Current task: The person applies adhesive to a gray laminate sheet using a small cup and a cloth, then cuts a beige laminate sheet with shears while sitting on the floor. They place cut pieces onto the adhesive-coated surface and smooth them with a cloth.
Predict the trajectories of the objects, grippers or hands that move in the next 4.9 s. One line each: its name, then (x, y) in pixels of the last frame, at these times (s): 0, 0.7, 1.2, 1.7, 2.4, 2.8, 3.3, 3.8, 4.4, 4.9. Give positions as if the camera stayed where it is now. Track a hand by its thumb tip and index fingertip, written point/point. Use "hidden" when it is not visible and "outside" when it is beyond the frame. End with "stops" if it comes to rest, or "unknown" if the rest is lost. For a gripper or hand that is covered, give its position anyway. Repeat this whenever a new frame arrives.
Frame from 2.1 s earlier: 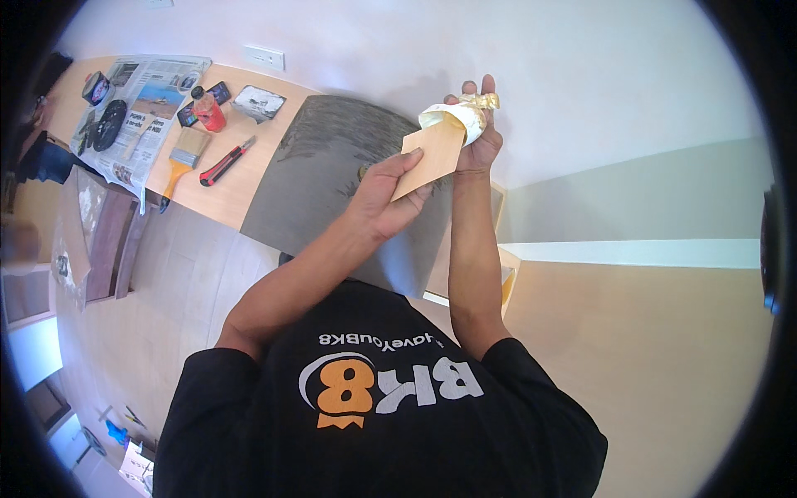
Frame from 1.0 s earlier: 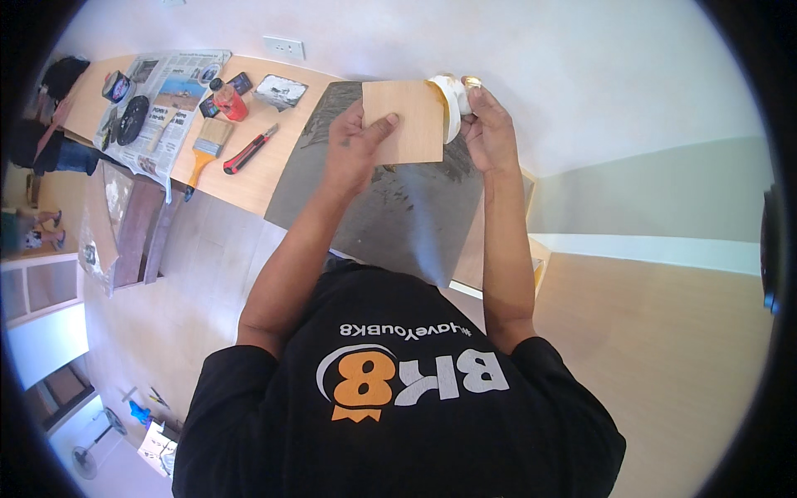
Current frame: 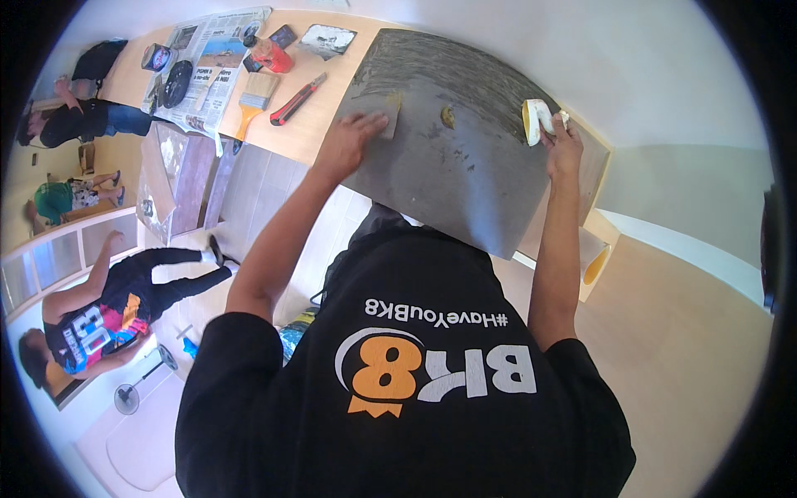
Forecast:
small white glue-stained scoop cup: (537, 121) (571, 139) (538, 110) (409, 48) (546, 264) (442, 387) (308, 461) hidden hidden hidden
beige laminate spreader card: (380, 117) (394, 99) (391, 118) (398, 118) (411, 88) (419, 64) (467, 56) (402, 85) (393, 67) (389, 125)
left hand: (363, 138)/(384, 119) (374, 112)/(392, 97) (369, 137)/(382, 122) (372, 135)/(389, 119) (404, 86)/(408, 75) (409, 54)/(421, 52) (439, 62)/(457, 42) (389, 75)/(400, 61) (369, 76)/(381, 65) (362, 148)/(381, 137)
right hand: (556, 115)/(554, 113) (590, 140)/(582, 141) (560, 99)/(548, 95) (432, 26)/(423, 32) (548, 282)/(553, 259) (439, 406)/(447, 405) (293, 463)/(281, 458) (371, 336)/(377, 334) (426, 179)/(475, 164) (429, 182)/(467, 154)

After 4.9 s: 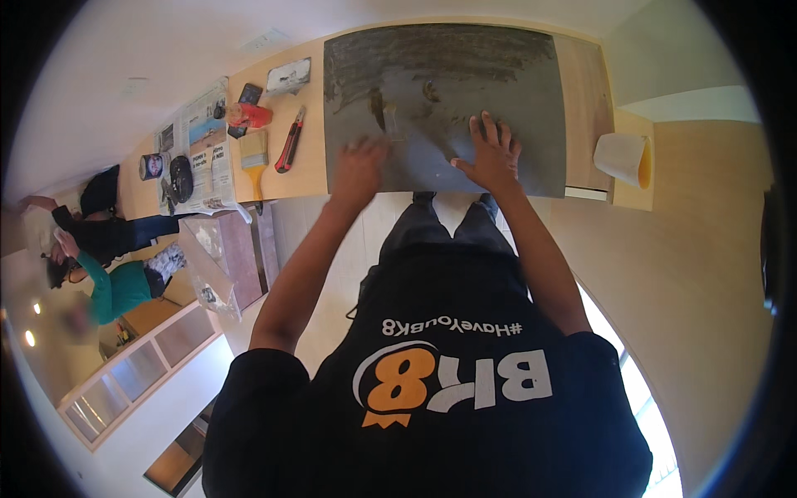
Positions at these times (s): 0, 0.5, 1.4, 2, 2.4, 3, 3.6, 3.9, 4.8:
beige laminate spreader card: (389, 127) (403, 105) (450, 97) (447, 114) (411, 133) (388, 130) (332, 148) (347, 139) (505, 271)
narrow wedge-shaped beige laminate piece: hidden hidden hidden (459, 83) (496, 62) (473, 89) (444, 64) (461, 59) (424, 470)
left hand: (375, 160)/(387, 142) (393, 106)/(393, 93) (450, 100)/(446, 87) (442, 105)/(440, 96) (396, 125)/(397, 109) (383, 133)/(369, 116) (323, 150)/(312, 138) (334, 147)/(331, 129) (502, 277)/(528, 251)
right hand: (455, 163)/(477, 119) (470, 141)/(478, 121) (476, 88)/(473, 91) (485, 89)/(480, 92) (510, 80)/(504, 72) (495, 101)/(495, 95) (469, 82)/(474, 62) (487, 88)/(496, 67) (422, 460)/(419, 461)

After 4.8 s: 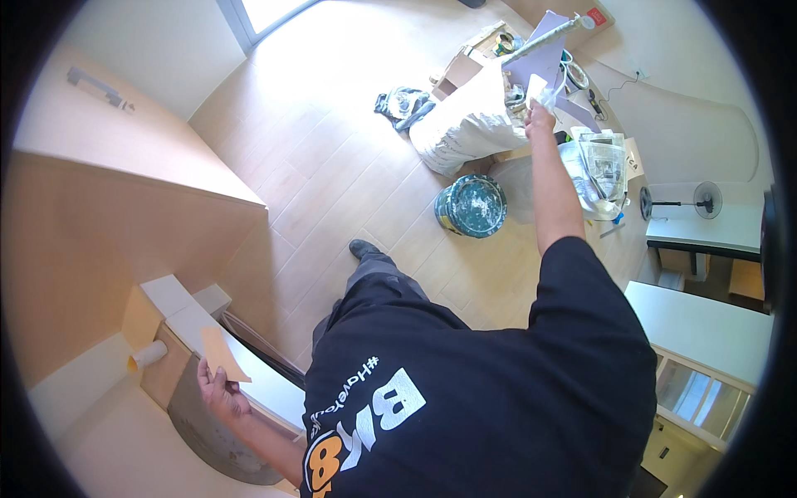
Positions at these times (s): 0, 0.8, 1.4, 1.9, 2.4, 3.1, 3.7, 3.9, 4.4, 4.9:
beige laminate spreader card: (223, 357) (248, 329) (220, 421) (248, 455) (254, 445) (209, 395) (201, 419) (199, 414) (203, 438) (227, 426)
tall white plastic adhesive container: (148, 356) (148, 356) (148, 356) (148, 356) (148, 356) (148, 356) (148, 356) (148, 356) (140, 348) (156, 400)
left hand: (220, 368)/(203, 359) (220, 339)/(200, 319) (228, 432)/(234, 421) (260, 453)/(249, 456) (258, 434)/(249, 439) (227, 403)/(212, 406) (214, 414)/(202, 418) (217, 415)/(199, 414) (202, 435)/(196, 438) (239, 418)/(225, 425)
right hand: (527, 105)/(533, 105) (246, 320)/(236, 313) (227, 406)/(229, 402) (239, 377)/(233, 394) (238, 372)/(234, 389) (223, 367)/(206, 377) (214, 355)/(200, 362) (195, 340)/(182, 339) (169, 337)/(144, 346) (160, 367)/(146, 386)

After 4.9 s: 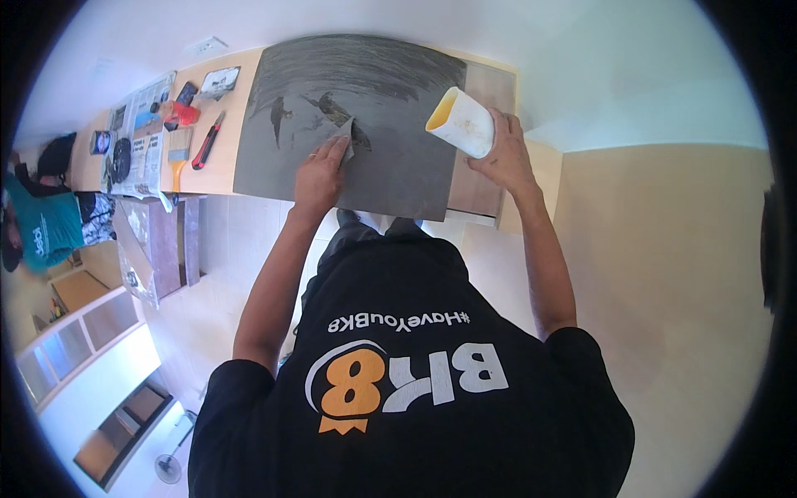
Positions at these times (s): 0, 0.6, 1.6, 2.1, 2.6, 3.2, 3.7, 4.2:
beige laminate spreader card: (342, 137) (354, 142) (354, 139) (354, 137) (356, 138) (360, 140) (347, 179) (335, 170)
tall white plastic adhesive container: (461, 122) (428, 91) (416, 77) (418, 80) (414, 79) (395, 79) (345, 80) (279, 112)
left hand: (334, 166)/(345, 137) (352, 163)/(360, 140) (360, 158)/(362, 145) (360, 156)/(363, 145) (359, 159)/(365, 144) (360, 165)/(366, 145) (342, 191)/(349, 170) (340, 189)/(347, 169)
right hand: (472, 156)/(489, 106) (482, 77)/(438, 52) (479, 55)/(423, 31) (478, 59)/(423, 33) (475, 58)/(420, 32) (449, 59)/(403, 40) (386, 50)/(346, 43) (298, 80)/(273, 76)

